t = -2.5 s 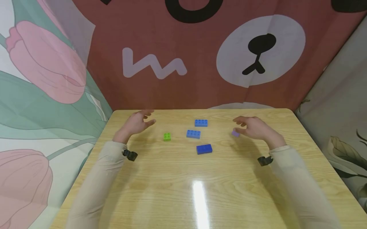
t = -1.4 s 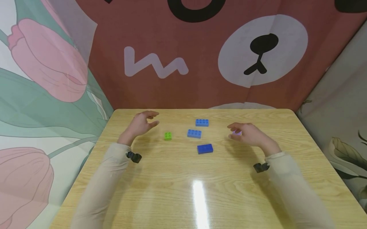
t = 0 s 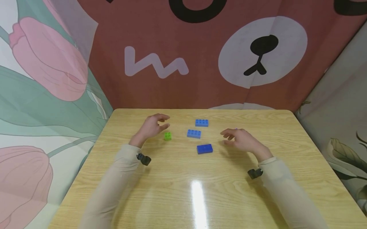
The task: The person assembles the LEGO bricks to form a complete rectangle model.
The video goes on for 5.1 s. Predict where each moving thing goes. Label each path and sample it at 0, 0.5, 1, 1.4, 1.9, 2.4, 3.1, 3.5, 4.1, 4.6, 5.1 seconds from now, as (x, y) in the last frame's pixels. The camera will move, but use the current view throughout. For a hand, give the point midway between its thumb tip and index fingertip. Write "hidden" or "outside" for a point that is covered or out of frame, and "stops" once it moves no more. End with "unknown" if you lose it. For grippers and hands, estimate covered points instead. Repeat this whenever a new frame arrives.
left hand: (171, 121) (175, 124) (179, 125) (180, 126) (184, 128) (186, 130) (188, 131) (190, 132) stops
right hand: (224, 138) (222, 139) (220, 141) (218, 141) (218, 143) (217, 145) (216, 145) (214, 145) (213, 147) stops

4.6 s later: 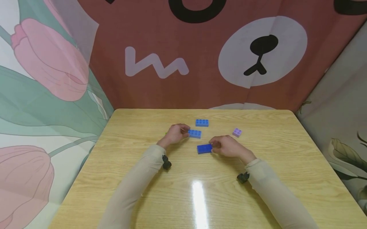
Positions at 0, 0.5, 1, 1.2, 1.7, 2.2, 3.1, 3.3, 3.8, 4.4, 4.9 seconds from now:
dark blue 2x4 LEGO brick: (205, 149) (204, 149) (205, 149) (206, 148) (207, 146) (207, 144) (210, 140) stops
right hand: (212, 148) (211, 148) (212, 148) (213, 147) (213, 145) (214, 143) (217, 139) stops

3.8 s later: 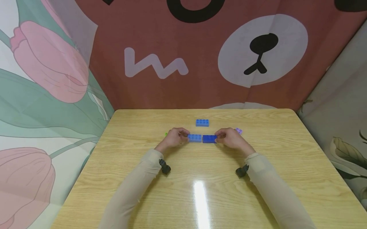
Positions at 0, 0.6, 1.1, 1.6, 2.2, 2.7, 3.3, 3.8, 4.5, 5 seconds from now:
right hand: (217, 138) (216, 138) (216, 137) (216, 137) (216, 135) (215, 131) (214, 127) (213, 125) (213, 123) (211, 122)

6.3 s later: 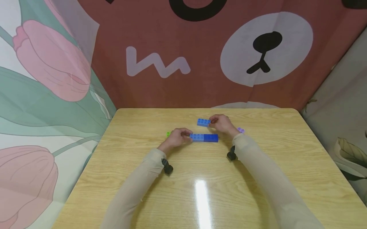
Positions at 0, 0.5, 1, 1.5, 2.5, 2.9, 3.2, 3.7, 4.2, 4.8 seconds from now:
light blue 2x4 LEGO brick: (204, 123) (204, 123) (205, 123) (206, 125) (207, 126) (206, 128) (206, 129) (205, 131) (204, 133) (204, 134)
right hand: (210, 123) (210, 123) (211, 124) (212, 125) (214, 126) (214, 127) (214, 129) (212, 131) (212, 133) (211, 134)

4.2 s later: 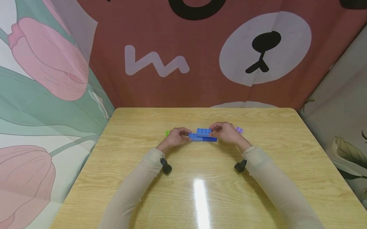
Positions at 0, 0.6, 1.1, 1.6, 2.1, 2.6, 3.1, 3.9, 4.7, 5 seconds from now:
left hand: (193, 137) (193, 137) (193, 137) (193, 136) (193, 136) (193, 134) (196, 132) (200, 132) stops

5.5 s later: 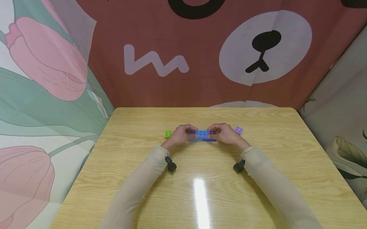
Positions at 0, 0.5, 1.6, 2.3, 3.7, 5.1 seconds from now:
right hand: (209, 134) (209, 134) (209, 135) (208, 134) (213, 132) (224, 130)

